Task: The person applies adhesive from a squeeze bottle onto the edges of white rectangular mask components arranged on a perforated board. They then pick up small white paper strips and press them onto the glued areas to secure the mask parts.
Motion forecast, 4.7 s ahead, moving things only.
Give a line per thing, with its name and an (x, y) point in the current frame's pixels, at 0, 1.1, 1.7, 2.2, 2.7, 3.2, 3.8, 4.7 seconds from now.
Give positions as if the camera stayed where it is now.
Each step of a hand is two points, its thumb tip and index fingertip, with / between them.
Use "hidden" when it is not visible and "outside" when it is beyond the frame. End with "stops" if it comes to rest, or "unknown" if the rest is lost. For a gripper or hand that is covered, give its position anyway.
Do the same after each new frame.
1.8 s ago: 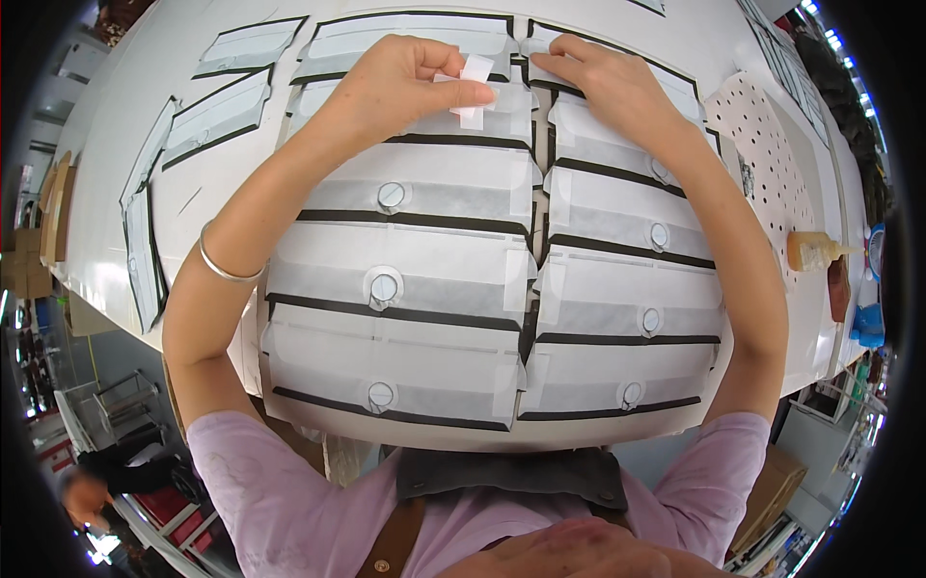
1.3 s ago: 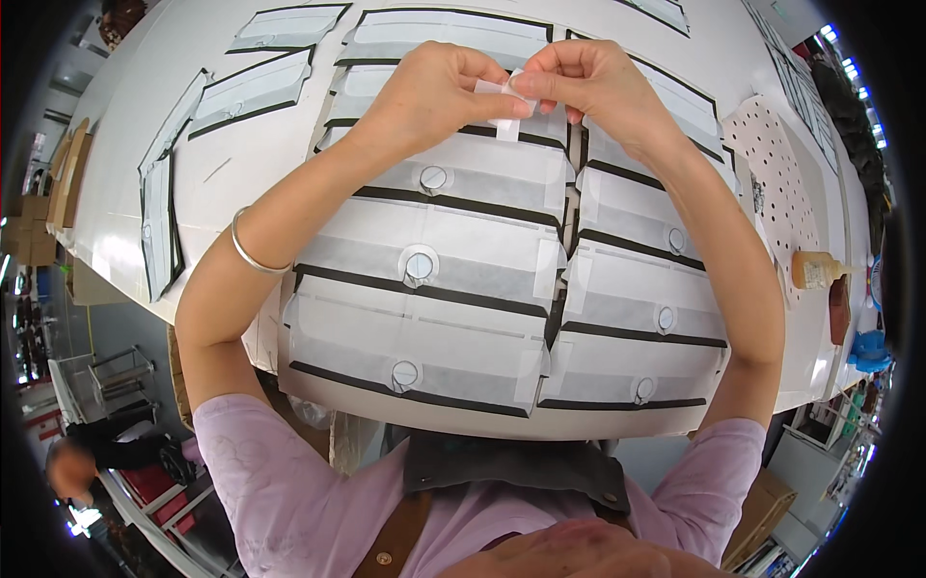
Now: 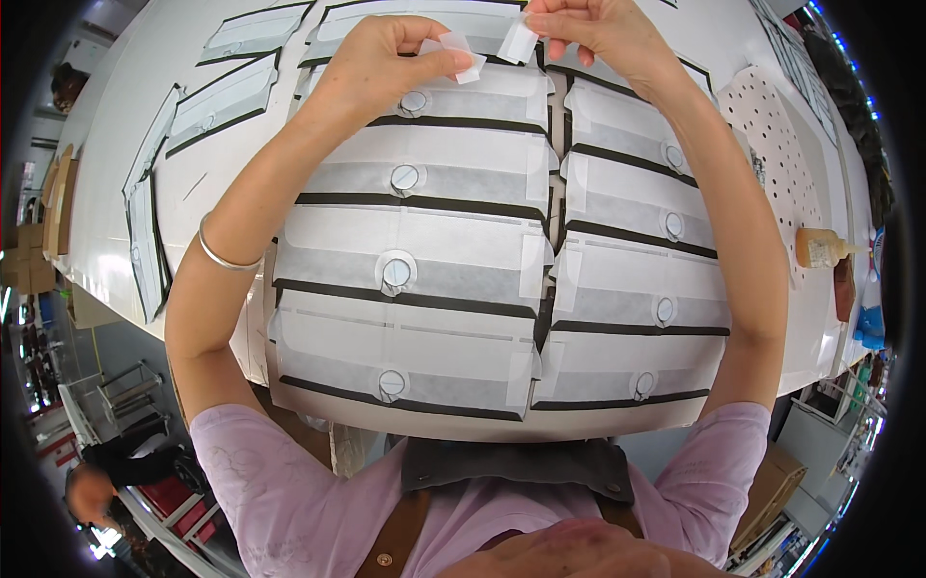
bunch of white paper strips: (456, 58) (491, 78) (499, 80) (517, 94) (513, 88) (218, 273) (294, 423) hidden
white paper strip: hidden hidden hidden hidden hidden hidden (309, 336) (316, 311)
left hand: (468, 67)/(458, 62) (497, 88)/(493, 60) (505, 85)/(500, 70) (514, 89)/(507, 77) (508, 75)/(502, 68) (238, 274)/(232, 269) (302, 427)/(291, 423) (320, 393)/(300, 390)
right hand: (527, 23)/(526, 24) (518, 16)/(518, 18) outside (564, 41)/(538, 27) (560, 36)/(532, 20) (549, 6)/outside (288, 341)/(311, 331) (328, 305)/(311, 299)

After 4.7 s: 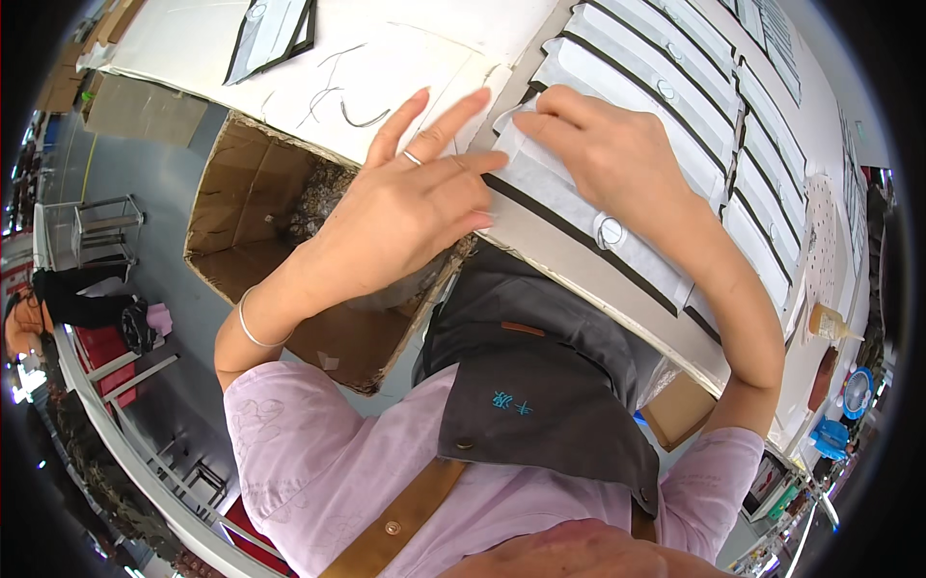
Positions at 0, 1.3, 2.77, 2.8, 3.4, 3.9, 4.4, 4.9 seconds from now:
white paper strip: hidden hidden (600, 12) (599, 15) (581, 20) stops
left hand: (483, 226)/(463, 211) (532, 118)/(531, 94) outside outside (559, 37)/(567, 14) (579, 85)/(575, 36) (556, 10)/(552, 6) (551, 9)/(538, 7)
right hand: (550, 140)/(535, 125) (551, 52)/(573, 66) (609, 20)/(611, 31) (605, 25)/(614, 38) (582, 15)/(596, 28) (593, 17)/(603, 12) (621, 41)/(586, 21) (621, 42)/(586, 19)

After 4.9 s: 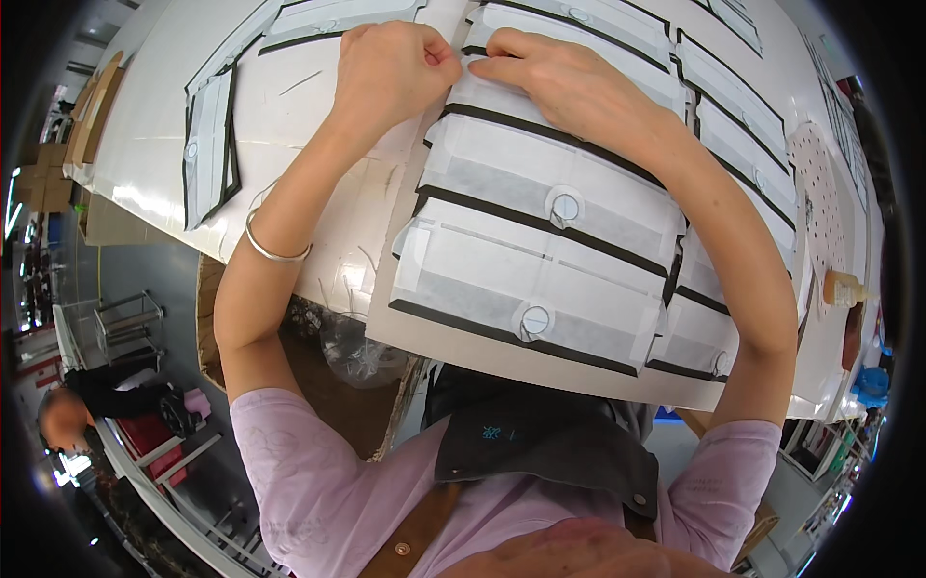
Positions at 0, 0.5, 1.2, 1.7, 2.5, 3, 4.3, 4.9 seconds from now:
bunch of white paper strips: hidden hidden hidden (790, 269) (797, 265) (823, 259) (405, 85) (454, 59)
left hand: (448, 64)/(437, 65) (441, 60)/(435, 63) (449, 124)/(448, 69) (678, 218)/(692, 182) (750, 309)/(762, 282) (816, 284)/(806, 258) (405, 92)/(407, 79) (469, 73)/(460, 73)
right hand: (527, 77)/(482, 65) (523, 80)/(484, 69) (729, 264)/(727, 234) (796, 264)/(799, 258) (801, 255)/(800, 250) (829, 264)/(823, 257) (486, 25)/(497, 27) (478, 19)/(494, 20)

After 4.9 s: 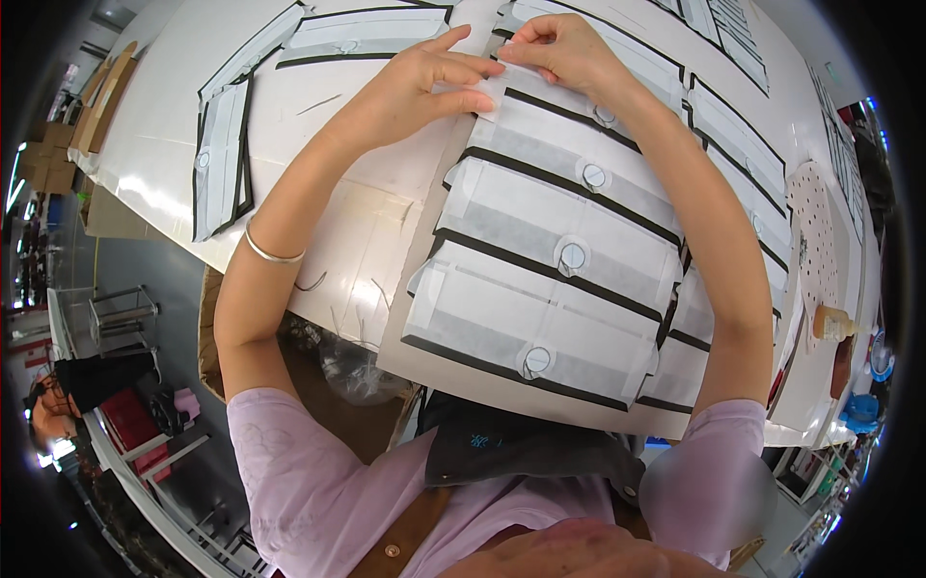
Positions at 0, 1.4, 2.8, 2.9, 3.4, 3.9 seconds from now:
bunch of white paper strips: (475, 95) (461, 56) (484, 7) (475, 2) (491, 1) (643, 207)
white paper strip: hidden (537, 32) (522, 15) (520, 16) (520, 16) hidden
left hand: (489, 112)/(478, 109) (473, 52)/(460, 76) (478, 17)/(482, 9) (471, 15)/(476, 5) (507, 12)/(486, 43) (623, 220)/(603, 227)
right hand: (499, 54)/(514, 55) (535, 13)/(543, 25) (541, 2)/outside (543, 11)/(526, 4) (552, 7)/outside (680, 210)/(686, 215)

